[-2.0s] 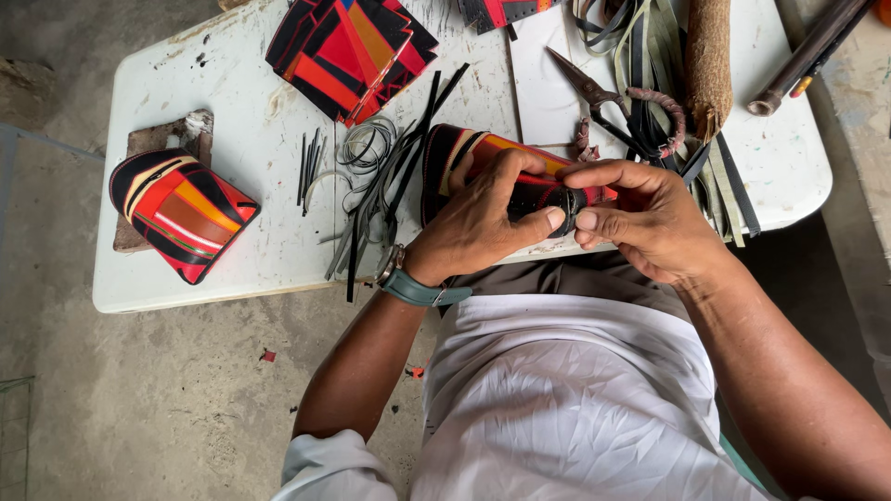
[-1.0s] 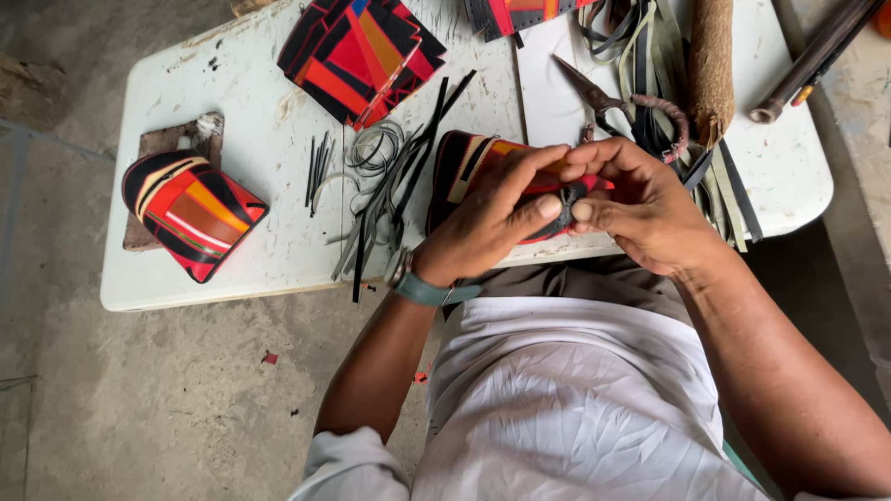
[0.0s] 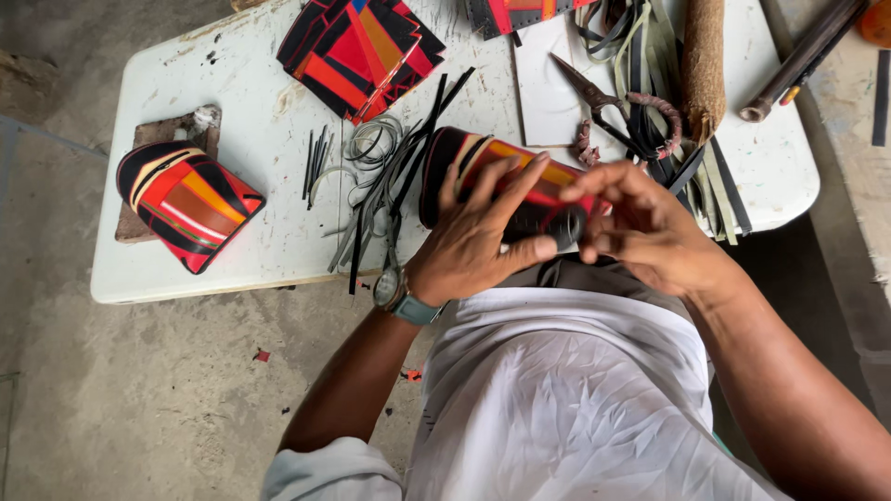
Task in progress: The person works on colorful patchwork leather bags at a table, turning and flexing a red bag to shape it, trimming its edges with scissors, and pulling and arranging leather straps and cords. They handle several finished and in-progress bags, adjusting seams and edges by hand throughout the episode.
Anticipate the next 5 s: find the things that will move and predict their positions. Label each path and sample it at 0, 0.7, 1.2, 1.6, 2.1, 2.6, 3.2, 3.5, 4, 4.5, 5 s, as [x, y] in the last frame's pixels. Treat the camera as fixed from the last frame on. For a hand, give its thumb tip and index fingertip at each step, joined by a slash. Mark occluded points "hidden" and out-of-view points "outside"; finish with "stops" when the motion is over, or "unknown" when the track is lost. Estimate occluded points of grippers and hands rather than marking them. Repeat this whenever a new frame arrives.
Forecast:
red and black patchwork leather bag: [510, 188] [471, 214] [430, 206] [440, 197] [457, 191] [447, 191] [452, 186] [451, 191] [435, 249] [495, 266] [512, 264]
left hand: [551, 251]/[540, 158] [500, 299]/[491, 214] [452, 301]/[447, 207] [462, 284]/[451, 199] [474, 283]/[467, 204] [472, 279]/[469, 200] [459, 276]/[462, 195] [465, 276]/[466, 207] [455, 270]/[468, 183] [539, 322]/[532, 239] [545, 305]/[545, 228]
right hand: [594, 244]/[582, 192] [535, 297]/[533, 231] [487, 303]/[487, 236] [487, 291]/[487, 231] [491, 288]/[497, 233] [495, 284]/[498, 222] [485, 276]/[490, 221] [502, 279]/[509, 225] [535, 246]/[527, 208] [577, 327]/[569, 278] [547, 308]/[563, 265]

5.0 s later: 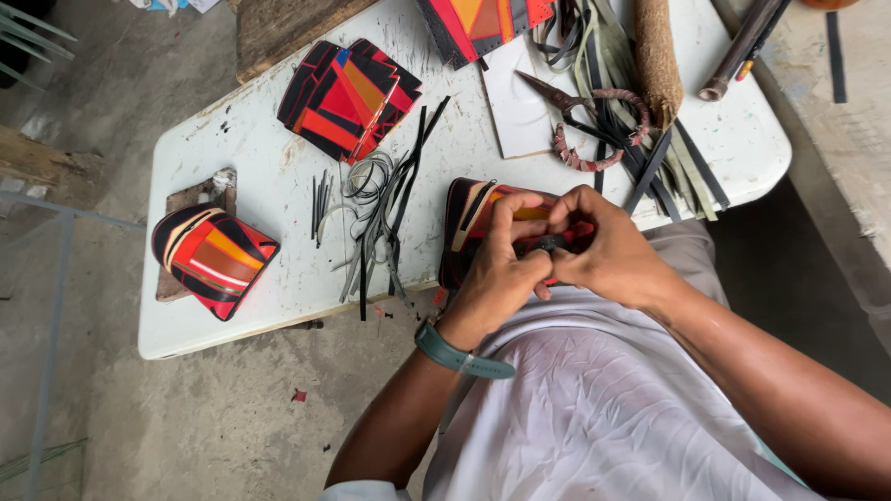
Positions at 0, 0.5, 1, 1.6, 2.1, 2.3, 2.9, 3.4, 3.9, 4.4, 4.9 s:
red and black patchwork leather bag: [515, 234] [457, 226] [456, 252] [435, 248] [437, 271] [436, 271] [437, 273] [426, 275] [430, 262] [441, 260] [450, 246]
left hand: [545, 259]/[536, 201] [521, 253]/[491, 190] [353, 235]/[384, 203] [448, 259]/[428, 207] [430, 289]/[430, 249] [438, 301]/[430, 253] [451, 297]/[433, 258] [412, 274]/[415, 234] [417, 263]/[419, 222] [442, 251]/[432, 218] [442, 244]/[437, 205]
right hand: [549, 264]/[556, 227] [554, 220]/[514, 180] [536, 289]/[551, 173] [461, 261]/[442, 203] [479, 280]/[459, 244] [479, 286]/[462, 251] [474, 291]/[461, 257] [448, 262]/[434, 230] [444, 248]/[438, 217] [456, 246]/[454, 216] [468, 240]/[458, 201]

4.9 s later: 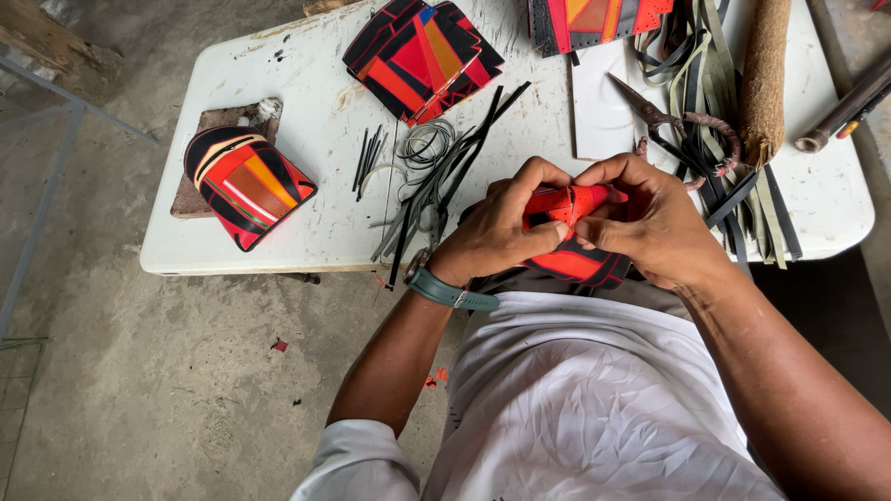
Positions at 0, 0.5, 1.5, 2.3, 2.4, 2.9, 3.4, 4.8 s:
red and black patchwork leather bag: [564, 234] [574, 241] [582, 264] [566, 270] [567, 270] [567, 273] [573, 262] [576, 268]
left hand: [560, 229]/[561, 185] [563, 219]/[579, 168] [587, 308]/[593, 254] [568, 308]/[582, 258] [576, 319]/[586, 266] [572, 328]/[572, 264] [564, 321]/[565, 254] [572, 326]/[578, 258]
right hand: [586, 233]/[586, 187] [613, 222]/[603, 195] [617, 310]/[622, 264] [603, 311]/[608, 260] [608, 315]/[611, 268] [602, 327]/[603, 282] [590, 323]/[599, 282] [606, 329]/[613, 289]

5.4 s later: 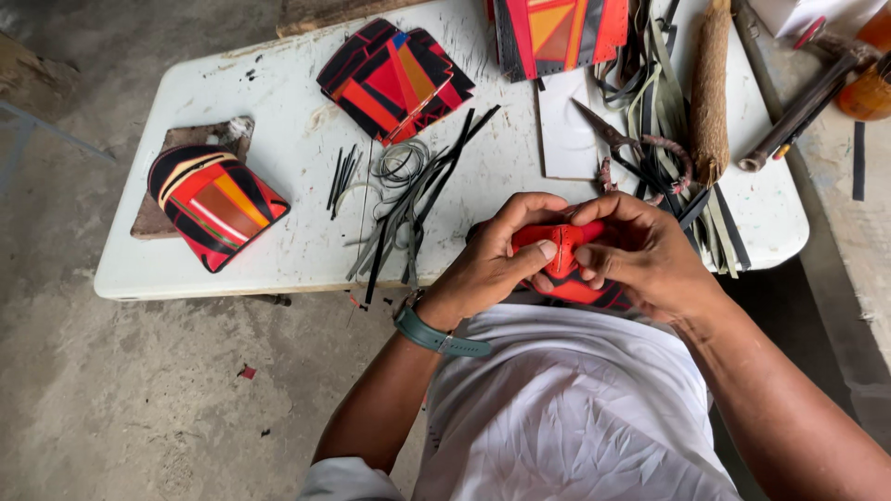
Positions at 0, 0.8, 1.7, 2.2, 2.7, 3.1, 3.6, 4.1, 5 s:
red and black patchwork leather bag: [560, 262] [570, 211] [598, 222] [615, 231] [598, 229] [641, 174] [537, 223] [535, 249] [539, 198]
left hand: [552, 248]/[564, 206] [545, 155]/[562, 127] [589, 177]/[593, 160] [609, 237]/[608, 124] [583, 222]/[546, 93] [539, 188]/[489, 126] [446, 191]/[459, 168] [471, 231]/[473, 206] [588, 242]/[623, 209]
right hand: [584, 258]/[581, 225] [552, 191]/[574, 137] [604, 178]/[611, 164] [620, 189]/[621, 174] [578, 209]/[589, 155] [757, 151]/[749, 118] [649, 218]/[633, 177] [606, 246]/[628, 189] [825, 162]/[827, 155]

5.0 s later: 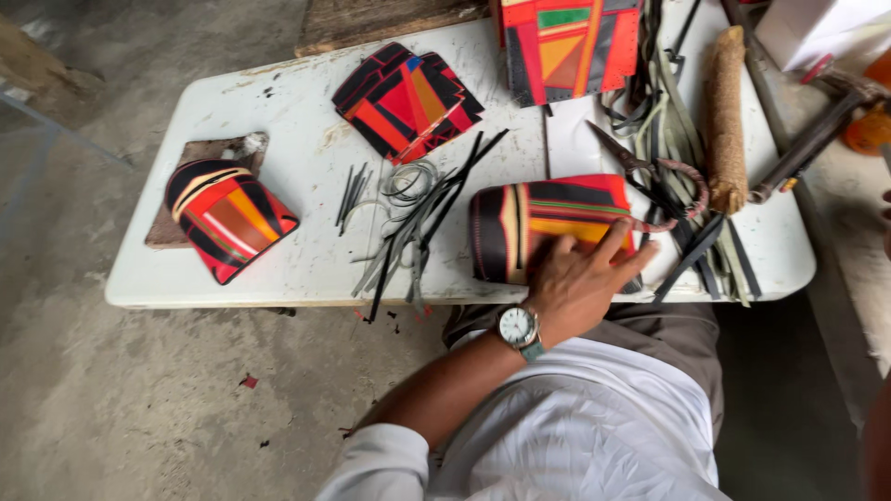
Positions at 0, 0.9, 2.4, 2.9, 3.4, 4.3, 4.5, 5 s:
red and black patchwork leather bag: [551, 231] [530, 229] [609, 211] [605, 212] [620, 190] [556, 241] [552, 243] [557, 205]
short black leather strip: hidden [827, 229] [732, 232] [726, 229] [718, 215] [664, 215] [661, 226] [659, 211]
left hand: [602, 279]/[641, 246] [586, 252]/[596, 205] [684, 252]/[689, 217] [678, 249]/[687, 215] [687, 240]/[695, 196] [636, 194]/[657, 189] [618, 247]/[631, 192] [611, 242]/[617, 198]
right hand: [855, 201]/[857, 194] [822, 241]/[815, 233] [713, 233]/[736, 233] [704, 229]/[730, 231] [714, 239]/[718, 227] [693, 208]/[683, 210] [685, 221]/[678, 222] [705, 214]/[698, 217]

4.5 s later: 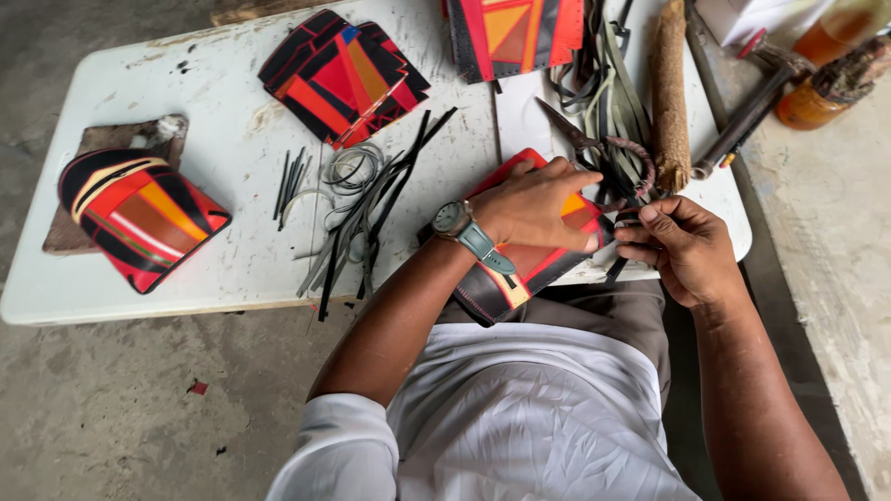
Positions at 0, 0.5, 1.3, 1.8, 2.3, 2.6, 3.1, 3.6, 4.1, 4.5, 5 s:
red and black patchwork leather bag: [518, 239] [524, 202] [499, 218] [501, 217] [489, 217] [497, 213] [464, 227] [459, 229] [451, 218] [451, 164] [436, 161]
short black leather strip: [629, 218] [628, 209] [595, 247] [587, 247] [548, 258] [565, 262] [508, 278] [496, 288] [486, 267] [473, 180] [434, 134]
scissors with cloth-wrapped handles: [593, 150] [593, 150] [593, 150] [593, 150] [593, 150] [593, 150] [593, 150] [593, 150] [593, 150] [574, 158] [589, 131]
left hand: [587, 242]/[597, 183] [581, 240]/[586, 193] [534, 257]/[554, 213] [521, 262]/[540, 222] [505, 278]/[512, 230] [515, 266]/[523, 225] [486, 286]/[468, 247] [475, 298]/[451, 252] [477, 266]/[455, 227] [472, 195]/[435, 133] [432, 161]/[432, 84]
right hand: [651, 212]/[644, 213] [675, 208]/[669, 211] [613, 246]/[613, 240] [599, 244]/[599, 240] [568, 259]/[571, 253] [587, 267]/[590, 259] [524, 275]/[523, 264] [506, 290]/[513, 281] [478, 275]/[482, 264] [576, 181]/[594, 148] [594, 160]/[597, 108]

